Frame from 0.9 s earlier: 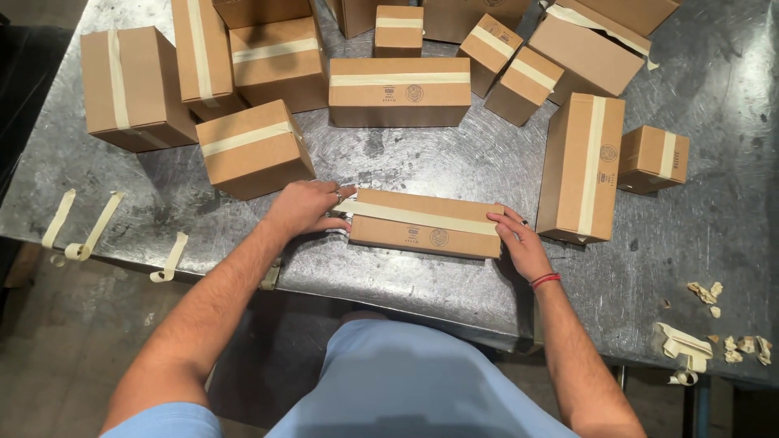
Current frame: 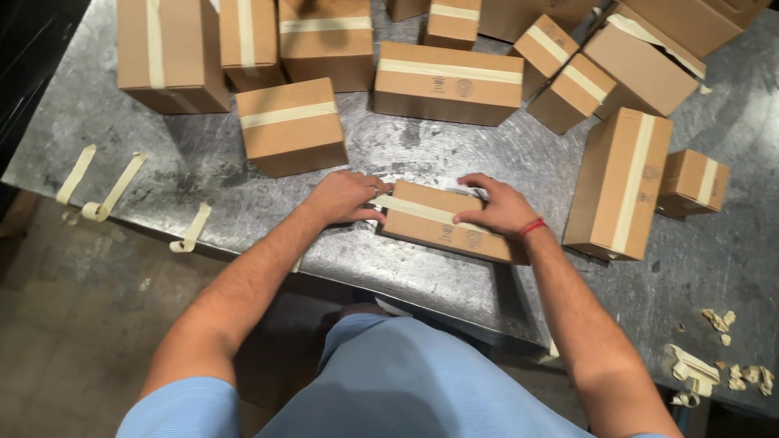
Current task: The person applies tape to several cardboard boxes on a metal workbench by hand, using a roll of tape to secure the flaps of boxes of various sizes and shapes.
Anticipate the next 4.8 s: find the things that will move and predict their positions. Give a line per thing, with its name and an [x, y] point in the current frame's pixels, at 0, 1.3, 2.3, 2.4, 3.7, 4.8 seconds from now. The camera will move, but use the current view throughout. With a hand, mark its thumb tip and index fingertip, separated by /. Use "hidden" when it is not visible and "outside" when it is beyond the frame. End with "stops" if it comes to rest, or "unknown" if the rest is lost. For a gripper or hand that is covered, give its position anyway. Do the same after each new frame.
long taped cardboard box: [453, 224] [464, 223] [465, 225] [464, 225] [467, 226] [472, 149]
roll of masking tape: hidden [354, 204] [343, 186] stops
left hand: [387, 222]/[389, 188] [384, 197]/[376, 202] [383, 196]/[374, 180] [390, 197]/[374, 179] [404, 219]/[384, 193] [414, 151]/[386, 144]
right hand: [454, 219]/[460, 183] [382, 196]/[388, 199] [388, 179]/[386, 197] [388, 178]/[386, 196] [532, 243]/[563, 232] [541, 179]/[558, 173]

